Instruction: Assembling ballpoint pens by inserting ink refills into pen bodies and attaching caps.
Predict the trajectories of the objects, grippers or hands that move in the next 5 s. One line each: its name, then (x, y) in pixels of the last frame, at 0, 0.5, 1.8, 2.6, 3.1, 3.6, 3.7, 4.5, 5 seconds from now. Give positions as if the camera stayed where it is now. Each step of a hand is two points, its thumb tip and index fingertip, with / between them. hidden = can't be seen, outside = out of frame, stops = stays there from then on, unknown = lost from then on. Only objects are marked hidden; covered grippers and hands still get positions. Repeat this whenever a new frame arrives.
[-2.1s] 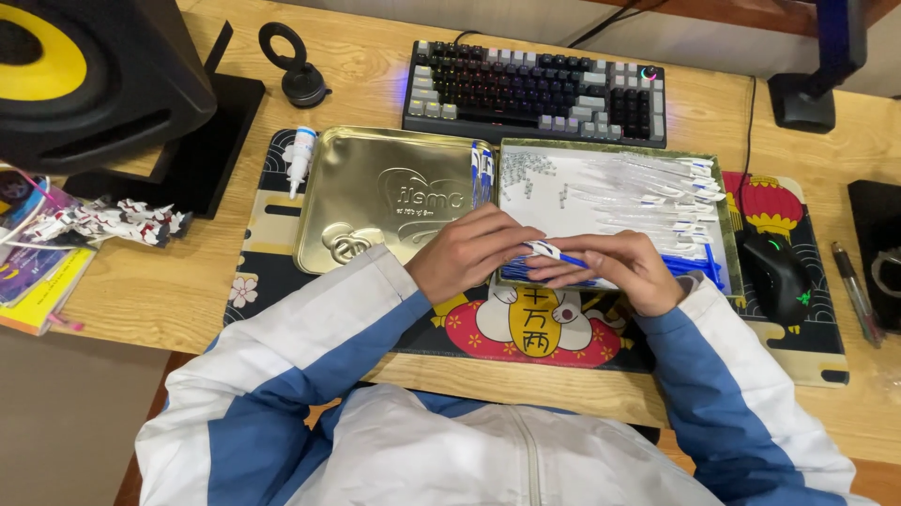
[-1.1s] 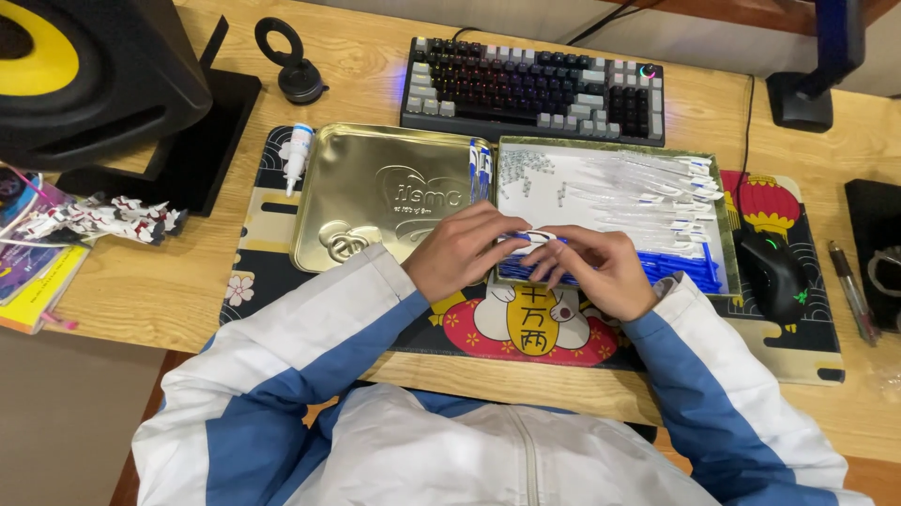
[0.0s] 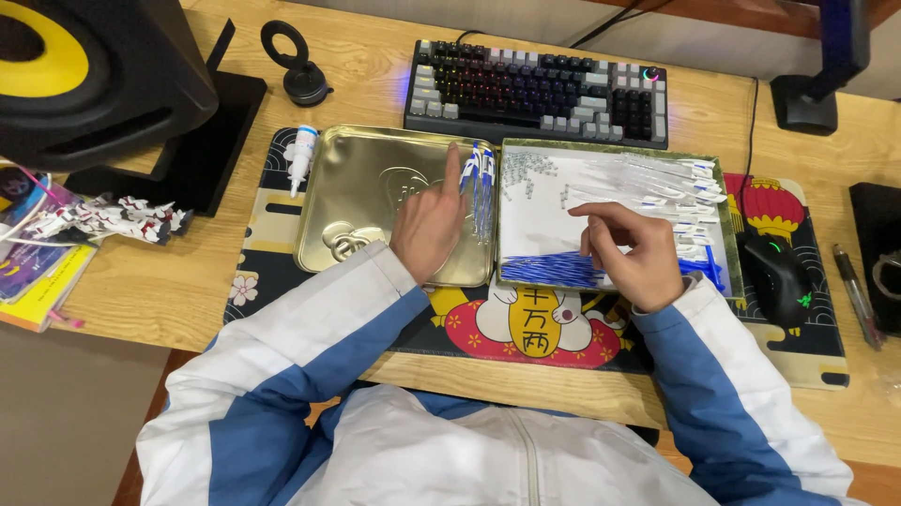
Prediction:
clear pen with blue cap: (466, 186) (463, 186) (474, 166) stops
clear pen barrel with white clip: hidden hidden hidden hidden (636, 240) (637, 239) (632, 236) (564, 243) (571, 247)
left hand: (461, 203)/(455, 149) (473, 210)/(473, 182) (498, 215)/(484, 187) (499, 220)/(494, 183) (500, 216)/(498, 181) (498, 210)/(505, 192) (497, 210)/(507, 193) (523, 247)/(536, 231) (518, 239)/(525, 228)
right hand: (595, 222)/(574, 211) (584, 228)/(563, 221) (594, 233)/(578, 223) (619, 247)/(616, 236) (618, 248)/(615, 238) (617, 243)/(620, 233) (620, 239)/(623, 226) (542, 242)/(543, 232) (590, 167)/(558, 200)

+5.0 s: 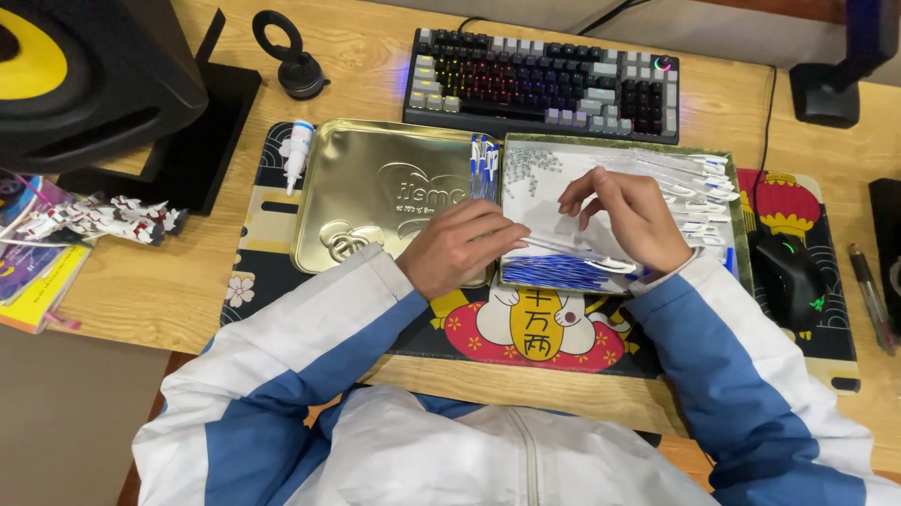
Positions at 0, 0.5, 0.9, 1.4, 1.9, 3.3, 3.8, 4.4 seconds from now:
clear pen barrel with white clip: (574, 254) (580, 258) (583, 262) (585, 268) (584, 267) (577, 224) (576, 218) (569, 213)
left hand: (519, 245)/(527, 233) (523, 248)/(534, 235) (525, 252)/(536, 239) (526, 252)/(539, 241) (527, 253)/(541, 241) (518, 229)/(530, 216) (518, 227)/(521, 209) (517, 223)/(519, 207)
right hand: (596, 170)/(562, 204) (560, 205)/(554, 193) (560, 211)/(553, 197) (547, 223)/(536, 193) (564, 206)/(560, 200) (614, 202)/(602, 197) (641, 210)/(625, 203) (642, 216)/(624, 208)

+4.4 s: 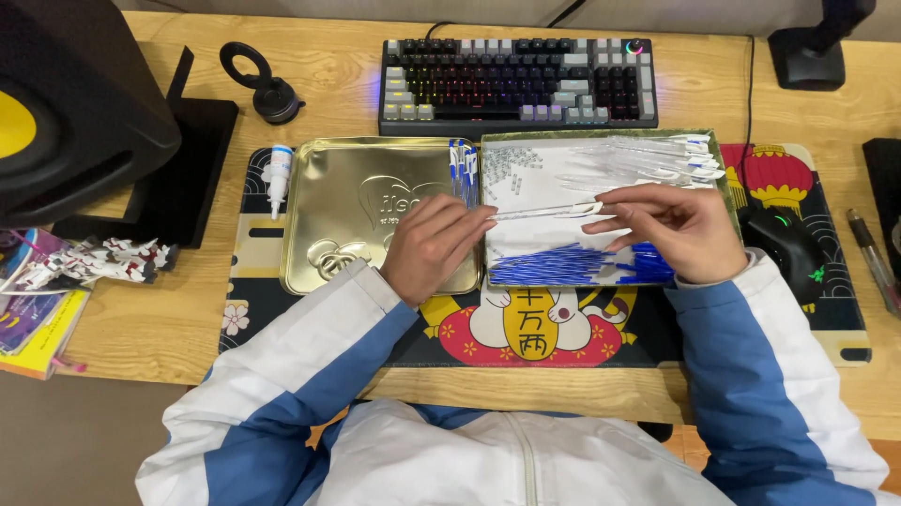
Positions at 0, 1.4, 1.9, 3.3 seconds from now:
clear pen barrel with white clip: (543, 212) (535, 210) (551, 252) (536, 209)
blue ink refill: hidden hidden (566, 243) (638, 191)
left hand: (494, 228)/(493, 212) (487, 229)/(501, 212) (498, 244)/(513, 234) (487, 231)/(500, 216)
right hand: (616, 208)/(598, 202) (555, 261)/(553, 254) (561, 243)/(554, 235) (614, 203)/(619, 194)

